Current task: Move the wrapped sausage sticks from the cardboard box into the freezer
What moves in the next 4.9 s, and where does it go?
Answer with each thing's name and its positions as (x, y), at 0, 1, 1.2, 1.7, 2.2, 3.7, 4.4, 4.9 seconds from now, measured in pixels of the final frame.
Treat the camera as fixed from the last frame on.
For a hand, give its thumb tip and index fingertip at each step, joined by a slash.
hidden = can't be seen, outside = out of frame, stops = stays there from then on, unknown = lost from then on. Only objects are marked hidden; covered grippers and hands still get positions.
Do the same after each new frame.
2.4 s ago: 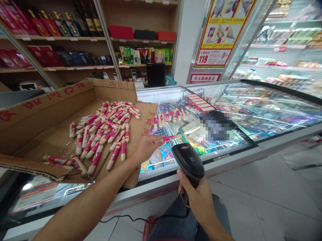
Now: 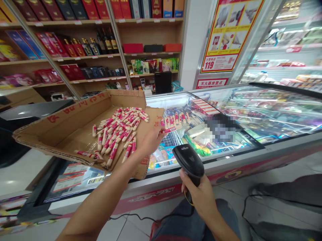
black handheld barcode scanner: (189, 163) (191, 162) (191, 162) (191, 162) (191, 160) (194, 163) (196, 162) (192, 162)
pink-labelled sausage stick: (168, 131) (176, 142) (176, 142) (176, 141) (175, 140) hidden hidden (162, 124)
pink-labelled sausage stick: (134, 145) (134, 145) (134, 145) (134, 145) (134, 145) hidden (163, 126) (175, 138)
left hand: (165, 133)/(165, 132) (172, 144)/(173, 144) (172, 144)/(174, 144) (172, 144)/(173, 144) (171, 142)/(170, 143) (139, 140)/(136, 142) (162, 130)/(162, 130) (171, 140)/(171, 143)

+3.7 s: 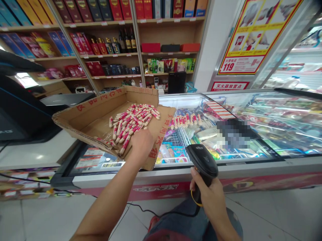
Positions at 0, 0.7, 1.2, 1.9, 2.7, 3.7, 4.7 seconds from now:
black handheld barcode scanner: (202, 163) (204, 162) (200, 161) (197, 160) (199, 160) (212, 158) (194, 155)
pink-labelled sausage stick: hidden (174, 124) (184, 136) (185, 139) (185, 138) hidden (172, 123)
pink-labelled sausage stick: (139, 144) (139, 144) (139, 144) (139, 144) (139, 144) hidden (163, 130)
left hand: (150, 134)/(147, 137) (172, 127)/(173, 128) (180, 138)/(180, 142) (181, 139)/(181, 143) (181, 139)/(180, 142) (179, 121)/(176, 122) (160, 135)/(158, 141)
right hand: (191, 168)/(192, 174) (193, 166)/(192, 172) (189, 165)/(190, 173) (187, 163)/(188, 170) (188, 164)/(189, 170) (200, 162)/(201, 169) (183, 160)/(185, 167)

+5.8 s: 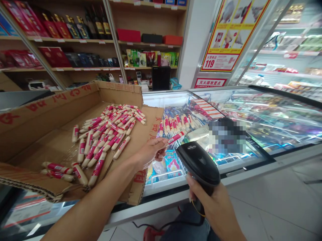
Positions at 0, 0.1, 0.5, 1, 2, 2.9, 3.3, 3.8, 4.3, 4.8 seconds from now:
black handheld barcode scanner: (199, 167) (197, 169) (191, 172) (193, 171) (205, 169) (216, 173) (210, 174) (194, 174) (178, 176) (186, 183)
pink-labelled sausage stick: (176, 138) (178, 139) (179, 144) (178, 143) (181, 139) (192, 173) (208, 177) stops
pink-labelled sausage stick: (122, 147) (122, 147) (122, 147) (122, 147) (122, 147) (122, 147) (122, 147) (129, 144) (136, 140) (164, 150)
left hand: (171, 140)/(163, 148) (172, 140)/(162, 149) (173, 141)/(165, 150) (171, 141)/(165, 150) (179, 144)/(176, 145) (191, 178)/(190, 168) (170, 154)/(166, 154) (123, 150)/(118, 150) (127, 147)/(130, 146) (161, 153)/(158, 159)
right hand: (186, 176)/(189, 187) (185, 179)/(187, 188) (180, 182)/(182, 193) (180, 179)/(182, 188) (195, 179)/(195, 185) (204, 182)/(201, 186) (198, 183)/(194, 181) (183, 185)/(185, 193) (166, 190)/(172, 192) (174, 195)/(178, 199)

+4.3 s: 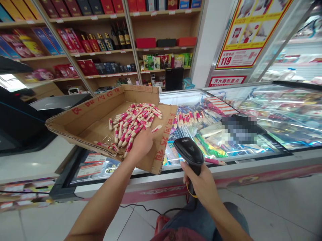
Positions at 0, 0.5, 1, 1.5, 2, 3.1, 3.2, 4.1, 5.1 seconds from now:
black handheld barcode scanner: (190, 154) (196, 160) (195, 163) (194, 163) (197, 163) (204, 161) (202, 160) (194, 158) (196, 162)
pink-labelled sausage stick: (155, 130) (178, 136) (182, 140) (182, 140) (185, 139) hidden hidden hidden hidden
pink-labelled sausage stick: hidden (155, 130) (155, 130) (155, 130) (155, 130) (155, 130) (157, 130) (170, 129) (180, 137)
left hand: (148, 134)/(150, 135) (176, 139)/(173, 144) (180, 140)/(177, 147) (179, 140)/(180, 146) (181, 140)/(184, 143) (183, 139)/(186, 140) (171, 130)/(171, 134) (169, 130)/(170, 136) (174, 139)/(175, 142)
right hand: (181, 161)/(185, 166) (186, 166)/(189, 172) (184, 169)/(186, 177) (183, 169)/(185, 176) (186, 170)/(188, 176) (193, 167)/(194, 170) (192, 166)/(193, 170) (183, 165)/(185, 170) (185, 167)/(186, 174)

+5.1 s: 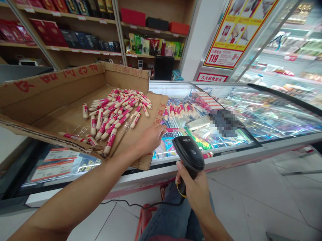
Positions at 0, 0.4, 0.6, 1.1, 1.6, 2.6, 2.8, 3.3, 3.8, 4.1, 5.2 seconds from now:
black handheld barcode scanner: (189, 155) (189, 154) (191, 155) (200, 160) (208, 163) (176, 152) (177, 152) (191, 150) (192, 152) (192, 153) (201, 158)
pink-labelled sausage stick: (172, 130) (172, 130) (173, 129) (180, 134) (187, 137) hidden hidden hidden hidden hidden hidden
pink-labelled sausage stick: (135, 120) (135, 120) (135, 120) (135, 120) (135, 120) (139, 119) (148, 116) (169, 121) (175, 127) (176, 130) (183, 132)
left hand: (164, 132)/(166, 134) (164, 131)/(165, 134) (164, 131)/(165, 134) (174, 135)/(172, 141) (186, 145)/(182, 146) (133, 123)/(135, 123) (143, 120)/(145, 126) (170, 122)/(162, 125) (172, 127)/(164, 132) (173, 129)/(165, 134) (178, 132)/(175, 136)
right hand: (177, 162)/(178, 168) (177, 161)/(177, 164) (179, 162)/(179, 164) (189, 167)/(187, 171) (195, 170)/(192, 171) (165, 160)/(169, 169) (167, 160)/(169, 166) (181, 158)/(181, 162) (181, 160)/(182, 164) (181, 160)/(182, 166) (189, 165)/(189, 170)

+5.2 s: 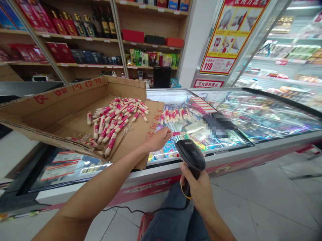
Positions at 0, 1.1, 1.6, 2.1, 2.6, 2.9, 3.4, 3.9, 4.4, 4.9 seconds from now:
black handheld barcode scanner: (191, 157) (192, 159) (183, 150) (174, 145) (188, 156) (186, 159) (183, 161) (183, 161) (200, 162) (203, 162)
pink-labelled sausage stick: (144, 116) hidden hidden hidden (168, 129) (172, 133) (174, 138) (174, 138) (182, 136) (187, 139)
left hand: (172, 134)/(170, 139) (147, 121)/(147, 123) (149, 118)/(143, 120) unknown
right hand: (180, 163)/(181, 169) (181, 165)/(182, 168) (172, 157)/(174, 164) (163, 152)/(168, 158) (177, 163)/(178, 168) (176, 166)/(177, 175) (172, 167)/(174, 178) (172, 167)/(175, 180) (188, 168)/(188, 178) (192, 168)/(191, 174)

